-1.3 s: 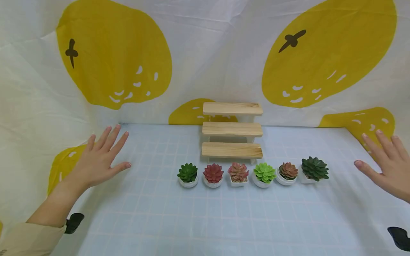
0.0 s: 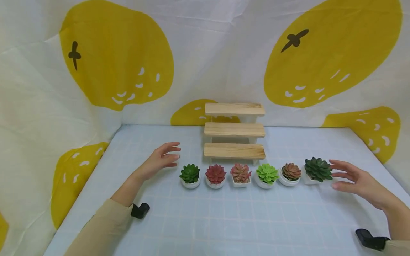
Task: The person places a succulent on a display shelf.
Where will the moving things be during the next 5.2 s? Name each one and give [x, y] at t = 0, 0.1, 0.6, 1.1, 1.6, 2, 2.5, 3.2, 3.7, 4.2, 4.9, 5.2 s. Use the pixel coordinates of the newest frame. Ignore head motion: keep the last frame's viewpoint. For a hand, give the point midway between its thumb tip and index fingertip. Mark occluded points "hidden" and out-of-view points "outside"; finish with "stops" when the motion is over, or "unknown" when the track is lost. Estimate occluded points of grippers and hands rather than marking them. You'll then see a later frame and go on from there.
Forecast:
large dark green succulent in square white pot: [317, 171] [317, 171] [317, 171] [317, 171] [317, 172] [319, 170] [323, 161] [323, 141] [312, 128] [296, 114] [267, 99] [253, 97]
left hand: [177, 151] [180, 151] [191, 148] [201, 148] [204, 147] stops
right hand: [332, 172] [330, 173] [325, 175] [320, 175] [320, 176] [322, 174] [328, 165] [328, 145] [317, 130] [298, 118] [268, 102] [255, 100]

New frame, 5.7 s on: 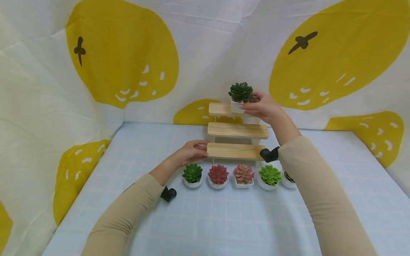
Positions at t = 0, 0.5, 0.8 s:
large dark green succulent in square white pot: [241, 96] [228, 96] [226, 96]
right hand: [243, 99] [230, 98] [229, 98]

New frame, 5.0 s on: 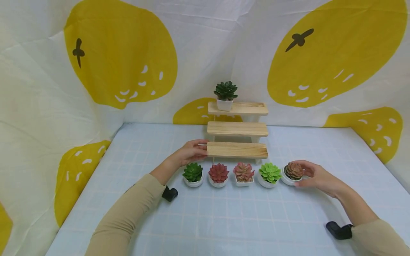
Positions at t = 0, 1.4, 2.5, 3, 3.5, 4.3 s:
brownish succulent in round white pot: [293, 174] [293, 161] [289, 126] [281, 114] [272, 107] [255, 101]
right hand: [295, 175] [295, 161] [291, 126] [282, 113] [272, 105] [257, 99]

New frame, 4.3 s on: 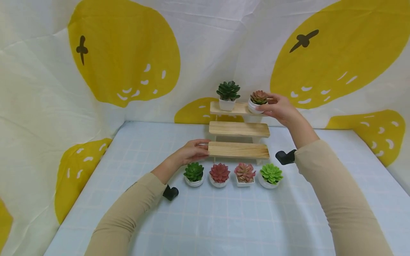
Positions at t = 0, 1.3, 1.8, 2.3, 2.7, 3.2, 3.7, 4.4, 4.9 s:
light green succulent in round white pot: [271, 176] [271, 176] [271, 176] [271, 176] [271, 176] [271, 176] [271, 175] [275, 171] [277, 164]
right hand: [260, 100] [273, 107] [286, 130] [290, 155] [284, 169] [275, 177] [271, 178] [274, 173] [277, 166]

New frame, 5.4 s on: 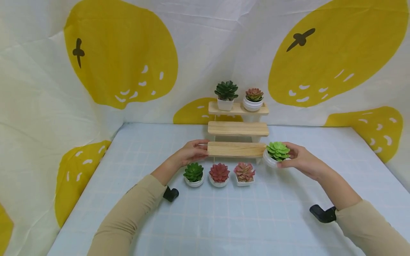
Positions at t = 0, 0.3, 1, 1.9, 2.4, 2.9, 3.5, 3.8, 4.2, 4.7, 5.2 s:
light green succulent in round white pot: [277, 154] [274, 146] [253, 129] [235, 122] [230, 120] stops
right hand: [276, 155] [273, 147] [252, 129] [235, 123] [229, 123] [235, 121] [248, 128] [253, 144] [253, 163] [250, 173] [246, 177]

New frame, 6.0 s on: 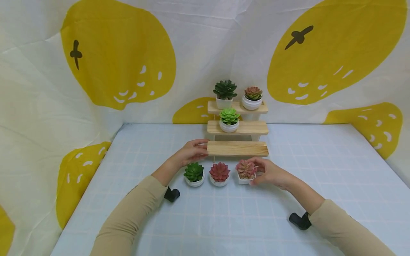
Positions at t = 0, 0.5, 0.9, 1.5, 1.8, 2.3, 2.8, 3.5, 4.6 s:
pink succulent in square white pot: [245, 171] [249, 167] [253, 161] [262, 140] [264, 129] [257, 120] stops
right hand: [248, 175] [251, 169] [255, 163] [265, 142] [266, 133] [260, 123] [259, 121] [266, 122] [250, 158]

